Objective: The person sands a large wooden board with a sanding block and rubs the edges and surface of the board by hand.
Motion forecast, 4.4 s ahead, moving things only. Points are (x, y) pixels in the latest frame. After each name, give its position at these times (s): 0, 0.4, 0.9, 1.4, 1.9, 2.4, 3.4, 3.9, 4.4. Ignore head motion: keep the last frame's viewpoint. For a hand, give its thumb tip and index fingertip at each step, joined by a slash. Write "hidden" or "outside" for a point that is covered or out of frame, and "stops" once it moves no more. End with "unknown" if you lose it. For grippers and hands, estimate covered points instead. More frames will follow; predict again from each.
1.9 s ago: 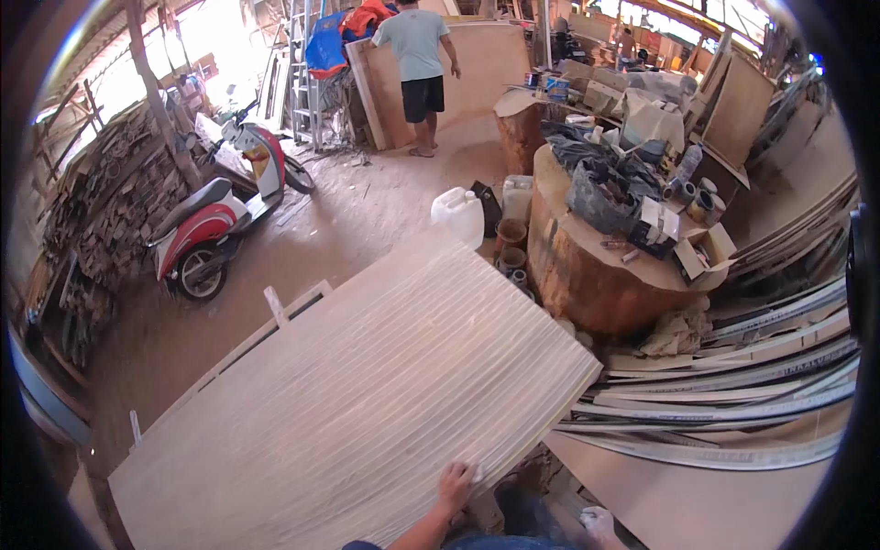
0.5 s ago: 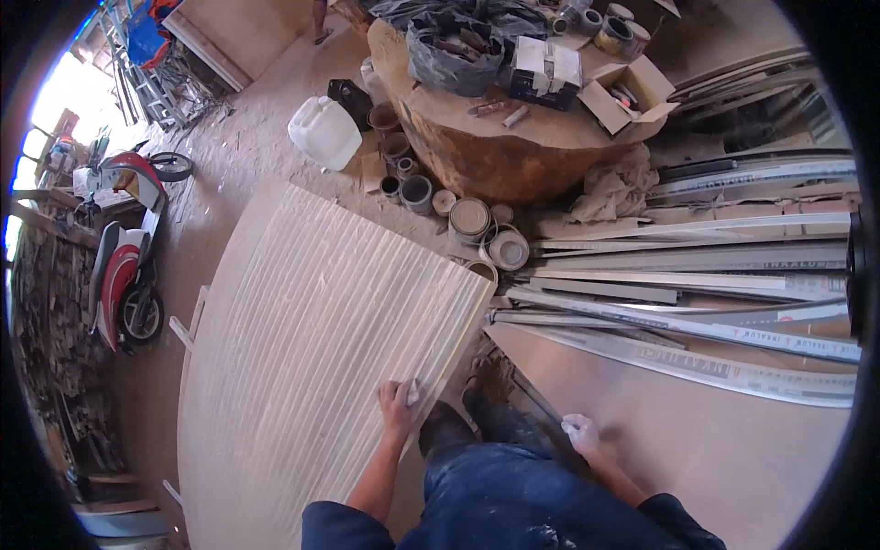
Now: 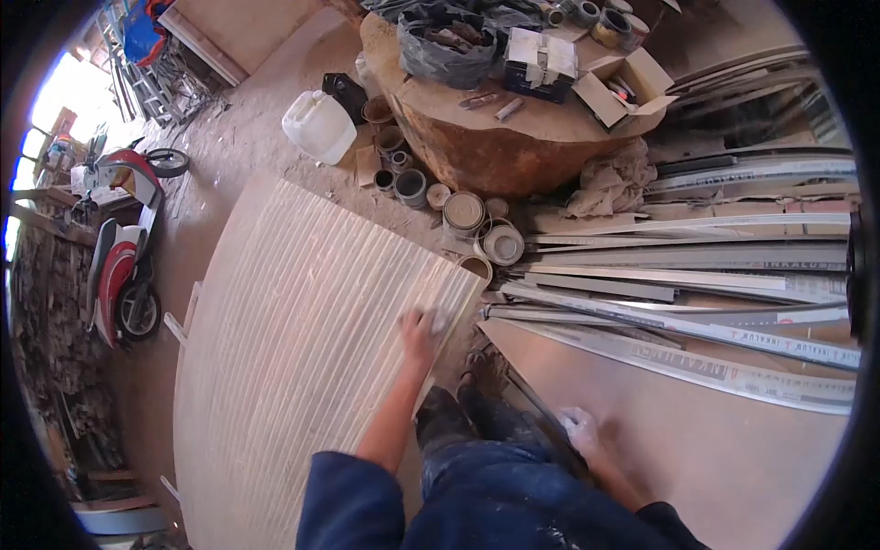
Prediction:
small whitish sanding block: (437, 320) (460, 276) (461, 274) (445, 298) (380, 419) (327, 516) (425, 338) (335, 501) (312, 541)
left hand: (441, 323)/(436, 306) (460, 283)/(457, 265) (461, 284)/(458, 269) (453, 300)/(446, 288) (382, 423)/(379, 411) (333, 516)/(325, 510) (421, 343)/(423, 328) (334, 501)/(332, 495) (318, 543)/(310, 538)
right hand: (561, 419)/(562, 414) (567, 432)/(566, 429) (565, 440)/(565, 435) (551, 467)/(552, 462) (524, 481)/(525, 475) (495, 514)/(498, 507) (517, 495)/(516, 490) (475, 529)/(475, 524) (464, 546)/(468, 540)

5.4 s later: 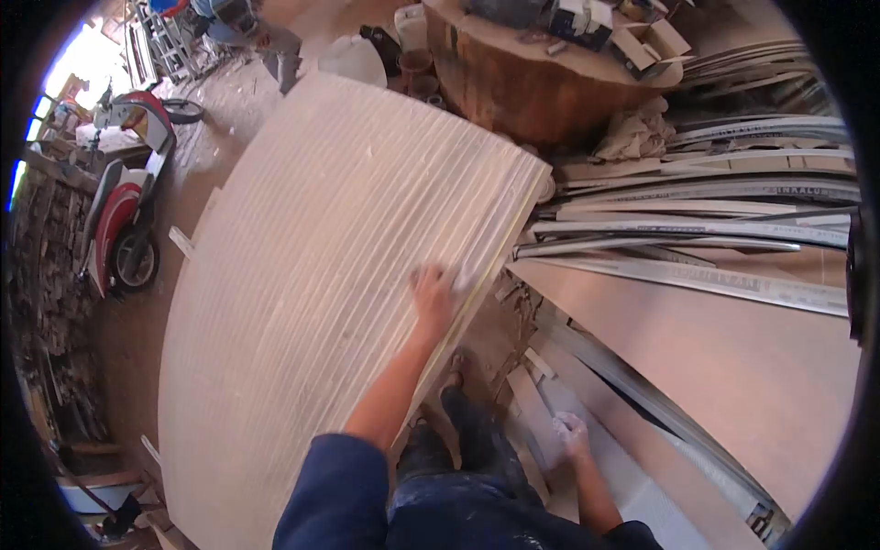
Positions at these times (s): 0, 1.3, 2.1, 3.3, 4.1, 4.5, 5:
small whitish sanding block: (458, 279) (595, 206) (603, 163) (482, 232) (328, 485) (363, 446) (369, 434)
left hand: (459, 288)/(457, 268) (598, 216)/(585, 188) (562, 171)/(534, 155) (392, 418)/(367, 421) (511, 501)/(510, 505) (539, 462)/(544, 462) (529, 460)/(535, 456)
right hand: (557, 424)/(557, 418) (601, 200)/(593, 197) (597, 158)/(593, 155) (485, 233)/(477, 236) (327, 489)/(325, 484) (362, 448)/(357, 449) (366, 433)/(361, 438)

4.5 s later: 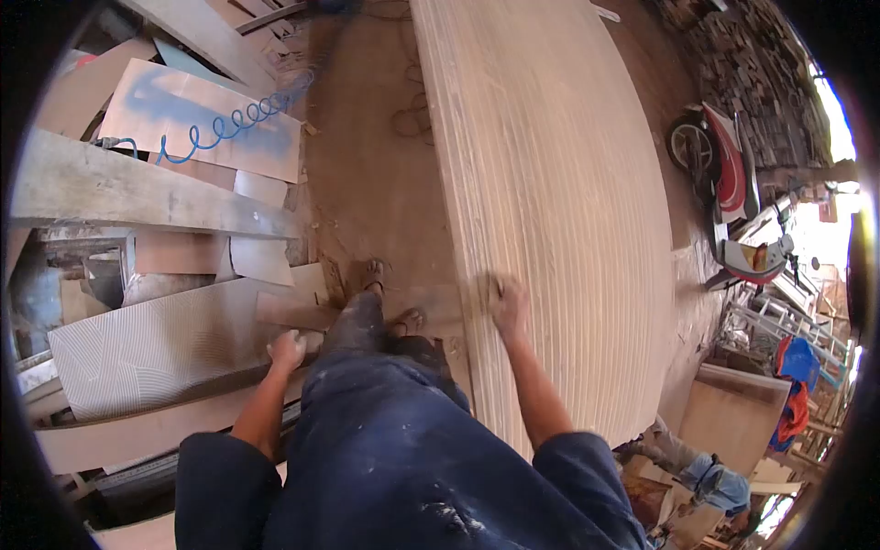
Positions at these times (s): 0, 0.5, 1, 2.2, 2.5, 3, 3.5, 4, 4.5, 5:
small whitish sanding block: (492, 285) (493, 297) (452, 46) outside outside outside outside (437, 0) (439, 3) outside
left hand: (307, 339)/(296, 334) (306, 321)/(301, 322) (283, 201)/(281, 203) (280, 79)/(282, 88) (277, 48)/(275, 58) (282, 18)/(283, 25) (282, 32)/(281, 43) (260, 74)/(261, 80) (273, 33)/(275, 38) (280, 10)/(280, 19)
right hand: (493, 283)/(493, 273) (496, 295)/(496, 286) (449, 42)/(453, 45) outside outside outside outside outside (439, 1)/(441, 0) outside

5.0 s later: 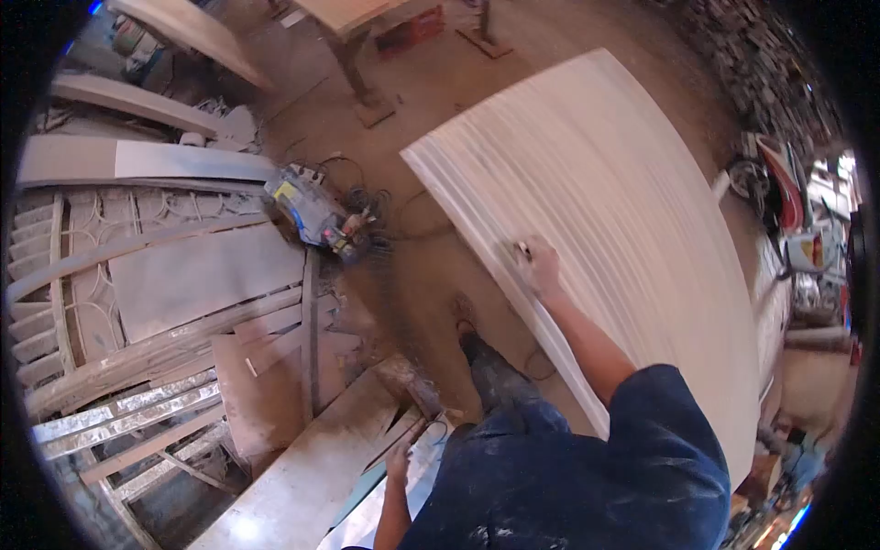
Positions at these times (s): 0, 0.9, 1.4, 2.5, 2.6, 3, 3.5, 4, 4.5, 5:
small whitish sanding block: (521, 250) (599, 380) (441, 480) (448, 517) (452, 518) (469, 525) (488, 532) (506, 538) outside outside
left hand: (403, 443)/(407, 441) (446, 189)/(442, 156) (522, 292)/(521, 247) (555, 368)/(562, 339) (575, 405)/(588, 377) (614, 482)/(632, 457) (623, 508)/(643, 493) (630, 519)/(646, 508) (639, 527)/(653, 521) (649, 536)/(660, 534)
right hand: (517, 247)/(517, 242) (607, 370)/(606, 372) (442, 463)/(436, 465) (486, 505)/(483, 505) (489, 509)/(488, 508) (502, 522)/(501, 522) (512, 531)/(511, 531) (513, 540)/(512, 539) outside outside

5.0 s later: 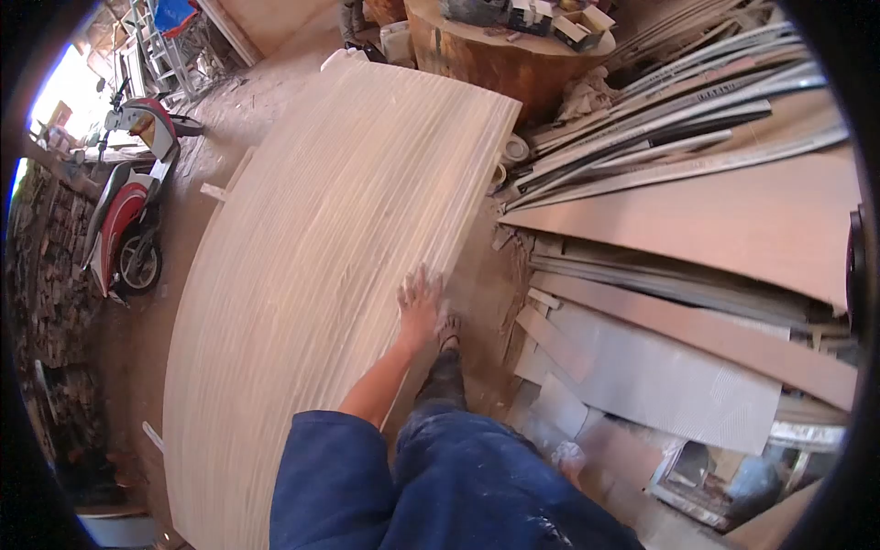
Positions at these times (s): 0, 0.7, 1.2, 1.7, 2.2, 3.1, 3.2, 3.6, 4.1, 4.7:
small whitish sanding block: (565, 454) (584, 377) (612, 283) (628, 263) (634, 264) (609, 213) (588, 187) (516, 114) (516, 100) (520, 113)
left hand: (448, 305)/(438, 275) (483, 216)/(474, 188) (502, 167)/(496, 146) (513, 138)/(511, 117) (519, 128)/(516, 109) (496, 168)/(496, 150) (484, 189)/(486, 172) (360, 183)/(344, 174) (346, 171)/(325, 171) (346, 171)/(325, 170)
right hand: (559, 441)/(558, 440) (586, 367)/(582, 375) (606, 274)/(604, 277) (622, 257)/(620, 259) (629, 257)/(626, 261) (602, 208)/(601, 209) (584, 181)/(581, 185) (512, 110)/(514, 115) (511, 98)/(517, 100) (519, 107)/(520, 111)

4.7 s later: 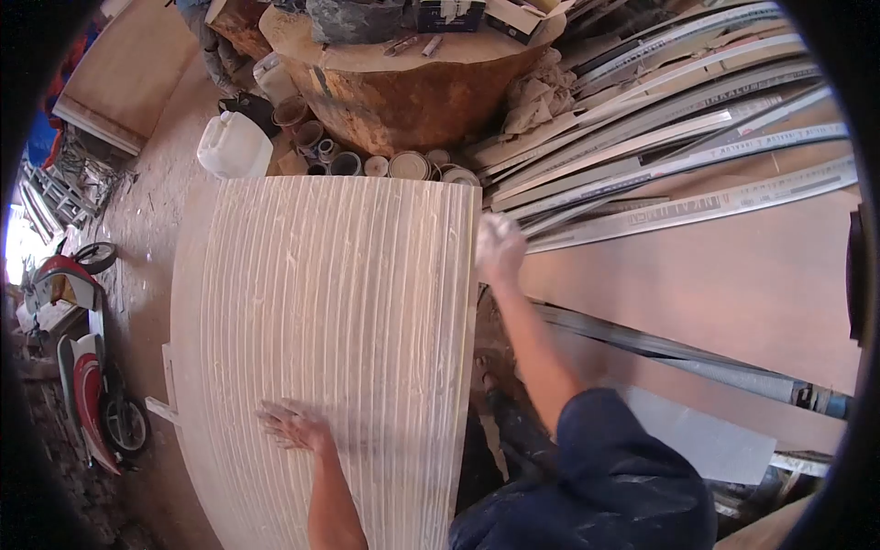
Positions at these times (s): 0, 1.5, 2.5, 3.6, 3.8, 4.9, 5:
small whitish sanding block: (490, 230) (601, 304) (571, 359) (462, 431) (455, 454) (450, 478) (463, 426)
left hand: (286, 400)/(262, 402) (511, 220)/(494, 189) (478, 507)/(447, 504) (502, 537)/outside (533, 513)/(522, 522) (578, 485)/(577, 484) (591, 471)/(589, 467)
right hand: (486, 221)/(487, 222) (593, 294)/(593, 297) (558, 357)/(561, 356) (460, 433)/(454, 436) (461, 454)/(452, 459) (458, 473)/(447, 485) (463, 420)/(452, 431)

